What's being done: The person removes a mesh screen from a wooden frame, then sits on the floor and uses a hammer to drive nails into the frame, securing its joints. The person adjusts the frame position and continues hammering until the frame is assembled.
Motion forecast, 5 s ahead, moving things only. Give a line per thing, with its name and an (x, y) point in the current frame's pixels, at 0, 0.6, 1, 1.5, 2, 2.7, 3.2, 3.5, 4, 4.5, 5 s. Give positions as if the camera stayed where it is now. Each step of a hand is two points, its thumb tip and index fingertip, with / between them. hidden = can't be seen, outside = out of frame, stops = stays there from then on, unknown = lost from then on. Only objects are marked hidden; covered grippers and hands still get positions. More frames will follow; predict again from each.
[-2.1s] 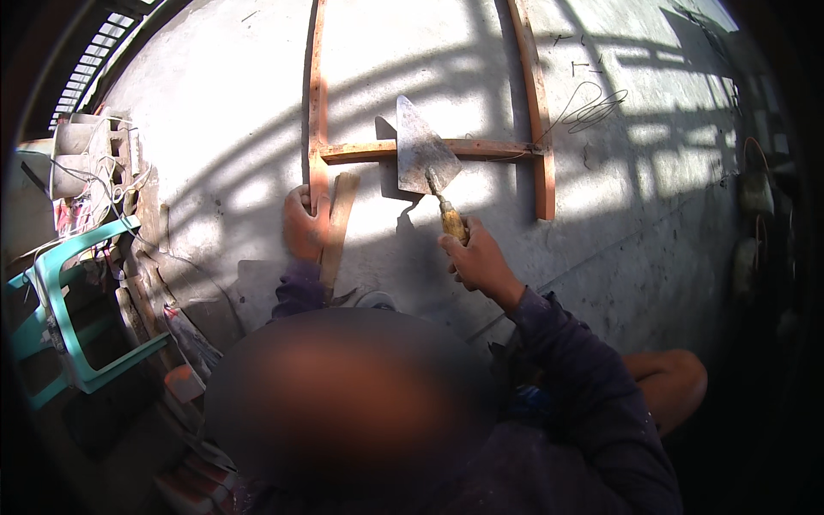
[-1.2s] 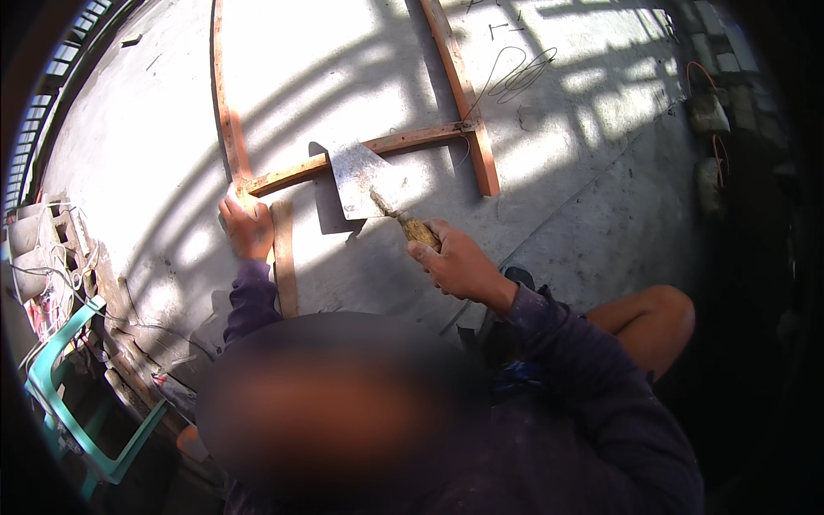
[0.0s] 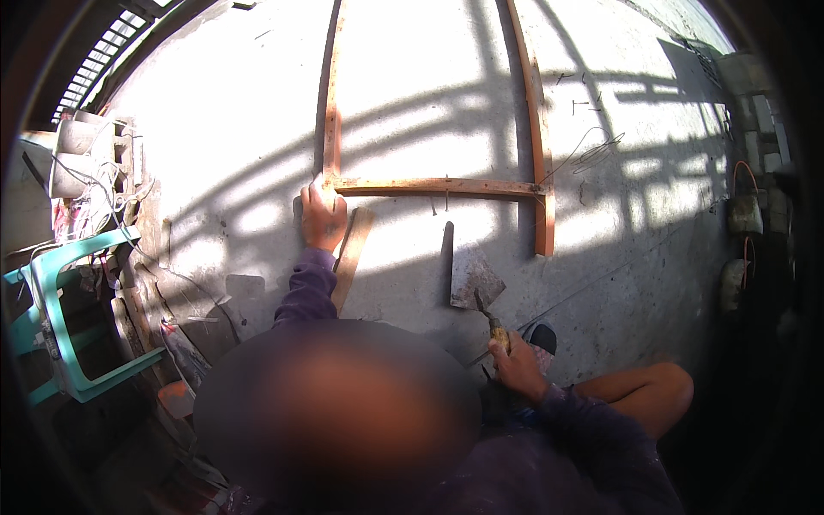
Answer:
wooden frame: (434, 97) (460, 71) (460, 71) (460, 71) (460, 101) (460, 98) (460, 99) (458, 97) (452, 90) (449, 99) (460, 97)
claw hammer with wooden handle: (349, 264) (349, 264) (373, 292) (556, 220) (562, 181) (560, 183) (575, 180) (572, 177) (500, 150) (565, 179) (553, 173)
left hand: (337, 200)/(316, 179) (361, 271)/(351, 260) (382, 293)/(367, 269) (414, 215)/(405, 179) (386, 194)/(367, 173) (384, 193)/(371, 172) (380, 196)/(367, 176) (382, 196)/(371, 173) (392, 195)/(382, 172) stops
right hand: (488, 343)/(496, 343) (438, 305)/(445, 297) (423, 304)/(426, 289) (605, 172)/(605, 190) (625, 147)/(618, 165) (636, 166)/(627, 183) (626, 158)/(620, 175) (622, 150)/(619, 165) (525, 101)/(531, 121) (626, 149)/(624, 163) (617, 147)/(615, 160)

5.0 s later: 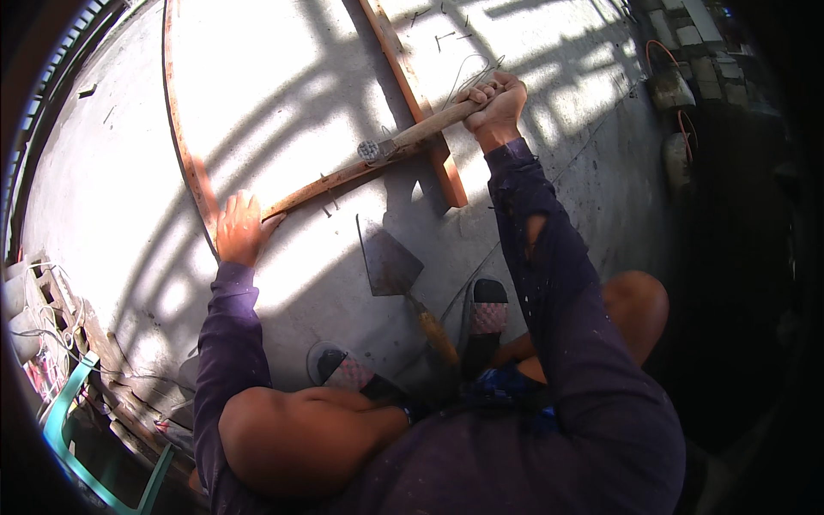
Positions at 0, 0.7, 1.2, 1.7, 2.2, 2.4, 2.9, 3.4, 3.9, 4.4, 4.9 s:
wooden frame: (296, 93) (302, 91) (296, 80) (201, 107) (201, 107) (201, 107) (201, 107) (201, 107) (201, 107) (228, 75) (234, 104)
claw hammer with wooden handle: (427, 129) (454, 125) (420, 113) (389, 279) (339, 373) (369, 359) (387, 363) (501, 188) (488, 214) (515, 226) (531, 213)
looped thin wire: (471, 75) (449, 66) (391, 63) (233, 196) (211, 249) (229, 245) (179, 273) hidden hidden hidden hidden
left hand: (278, 218)/(256, 200) (279, 215)/(258, 205) (283, 212)/(262, 201) (306, 240)/(318, 211) (310, 255)/(334, 248) (317, 259)/(340, 254) (282, 269)/(297, 264) (277, 462)/(273, 453) outside (262, 251)/(233, 239) (255, 293)/(230, 285)
right hand: (497, 71)/(500, 85) (521, 73)/(522, 84) (412, 49)/(418, 59) (466, 310)/(464, 263) (411, 394)/(380, 357) (408, 376)/(383, 341) (411, 395)/(397, 374) (470, 198)/(475, 183) (489, 195)/(493, 183) (542, 223)/(536, 208) (572, 214)/(558, 196)

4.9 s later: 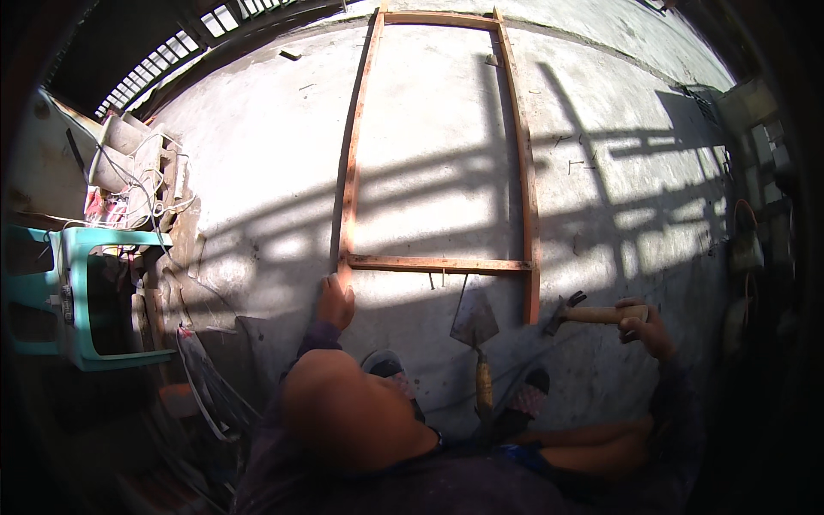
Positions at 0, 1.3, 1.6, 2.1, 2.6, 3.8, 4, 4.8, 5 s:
wooden frame: (440, 142) (439, 198) (443, 149) (369, 144) (366, 132) (405, 208) (402, 215) (397, 214) (394, 214)
claw hammer with wooden handle: (595, 314) (587, 310) (587, 310) (587, 310) (587, 310) (621, 268) (620, 231) (621, 194) (613, 208)
left hand: (352, 289)/(336, 271) (336, 322)/(321, 310) (319, 283)/(307, 273) (396, 233)/(376, 212) (397, 220)/(386, 208) (414, 325)/(408, 298) (417, 316)/(411, 299) stops
right hand: (625, 322)/(619, 309) (533, 309)/(543, 309) (504, 285)/(516, 281) (345, 310)/(359, 304) (537, 322)/(556, 312) (607, 272)/(612, 275) (603, 244)/(615, 243) (607, 212)/(614, 213) (608, 220)/(617, 222)

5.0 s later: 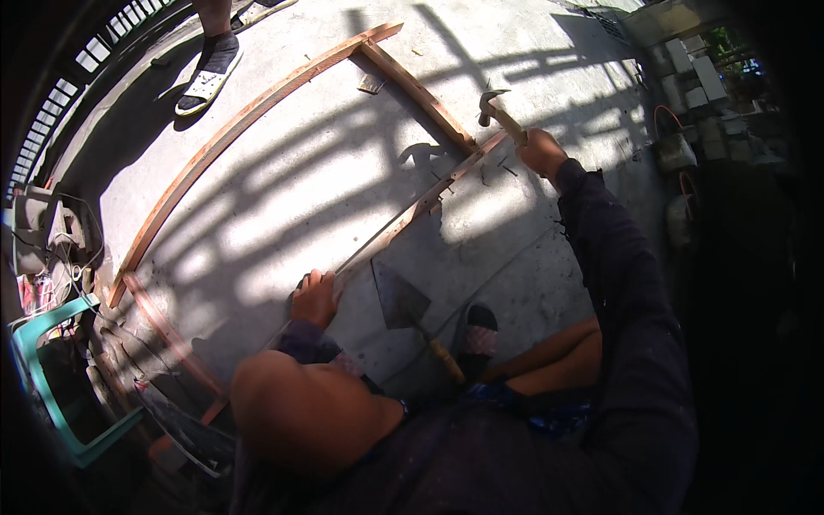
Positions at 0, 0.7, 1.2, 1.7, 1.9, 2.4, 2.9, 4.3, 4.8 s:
wooden frame: (286, 196) (290, 193) (298, 180) (302, 189) (305, 188) (310, 181) (316, 179) (309, 184) (312, 175)
claw hammer with wooden handle: (515, 131) (553, 139) (583, 165) (510, 128) (493, 110) (511, 102) hidden (524, 171) (512, 200)
left hand: (338, 292)/(329, 279) (337, 295)/(324, 276) (406, 195)/(391, 176) (428, 212)/(401, 198) (427, 214)/(401, 200) (428, 209)/(400, 205) (380, 77)/(363, 91) (380, 81)/(364, 78) (378, 65)/(355, 69)
right hand: (514, 144)/(524, 145) (546, 144)/(542, 133) (594, 162)/(562, 166) (475, 75)/(478, 91) (446, 57)/(453, 74) (465, 44)/(465, 56) (473, 58)/(475, 70) (517, 148)/(514, 160) (523, 192)/(518, 199)

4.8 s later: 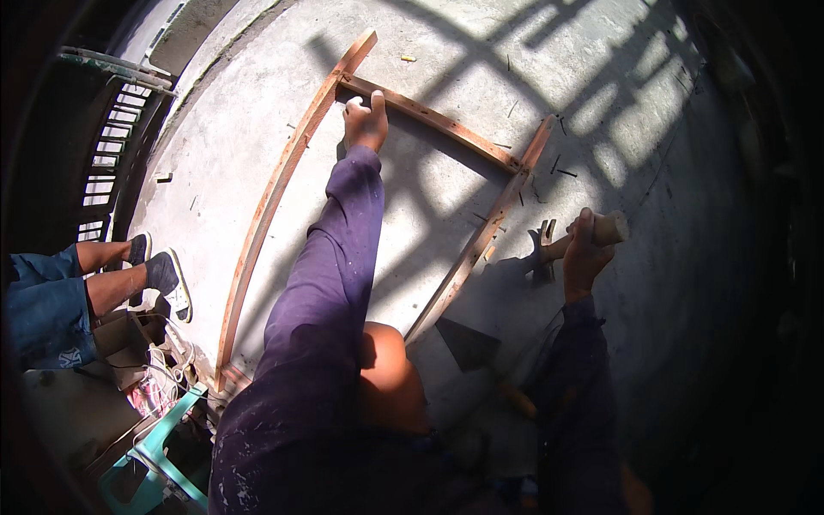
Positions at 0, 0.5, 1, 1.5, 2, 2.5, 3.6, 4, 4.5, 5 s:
wooden frame: (354, 238) (358, 244) (357, 258) (359, 247) (360, 243) (366, 245) (369, 247) (361, 248) (371, 249) (370, 251)
claw hammer with wooden handle: (569, 242) (564, 233) (385, 83) (353, 61) (340, 57) (323, 57) (343, 66) (325, 58) (344, 104) (403, 213)
left hand: (369, 96)/(350, 106) (272, 172)/(274, 189) (280, 174)/(282, 189) (278, 181)/(282, 197) stops
right hand: (584, 215)/(580, 222) (572, 197)/(579, 213) (350, 32)/(366, 45) (307, 42)/(324, 49) (296, 38)/(307, 41) (291, 37)/(298, 40) (296, 39)/(303, 47) (273, 26)/(277, 32) (351, 89)/(366, 91) (372, 185)/(382, 194)

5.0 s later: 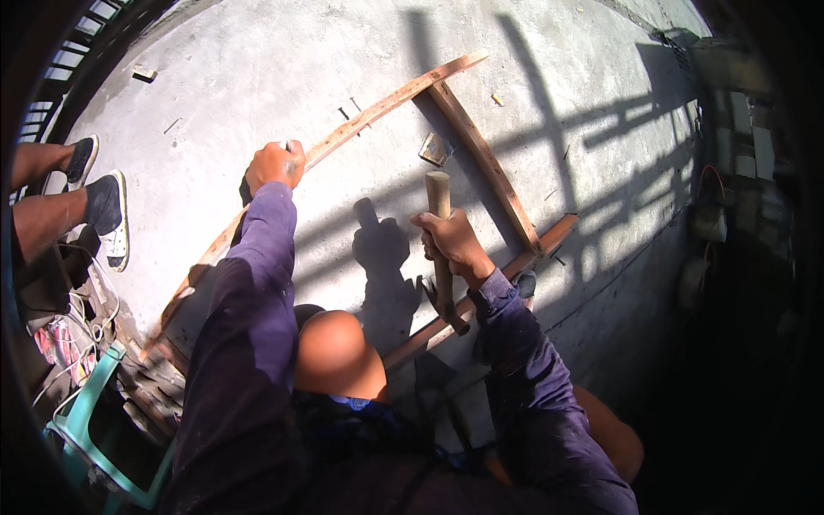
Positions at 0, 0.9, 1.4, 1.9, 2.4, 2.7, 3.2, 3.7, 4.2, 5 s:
wooden frame: (360, 257) (344, 251) (326, 248) (390, 324) (389, 296) (406, 353) (435, 376) (425, 385) (408, 357) (431, 365)
claw hammer with wooden handle: (442, 257) (463, 306) (442, 301) (505, 336) (509, 335) (510, 338) (519, 345) (570, 365) (566, 319) (545, 354)
left hand: (292, 143)/(283, 160) (296, 134)/(275, 135) (231, 205)/(218, 190) (212, 443)/(204, 461) (191, 432)/(175, 454) (298, 437)/(249, 467) (363, 440)/(317, 465) (324, 476)/(290, 500) (321, 414)/(299, 391) (378, 398)/(403, 395)
right hand: (419, 214)/(426, 228) (481, 331)/(485, 329) (438, 326)/(442, 326) (517, 360)/(519, 344) (518, 351)/(522, 335) (513, 351)/(513, 347) (510, 358)/(512, 352) (561, 382)/(561, 368) (556, 337)/(566, 324) (540, 354)/(533, 353)

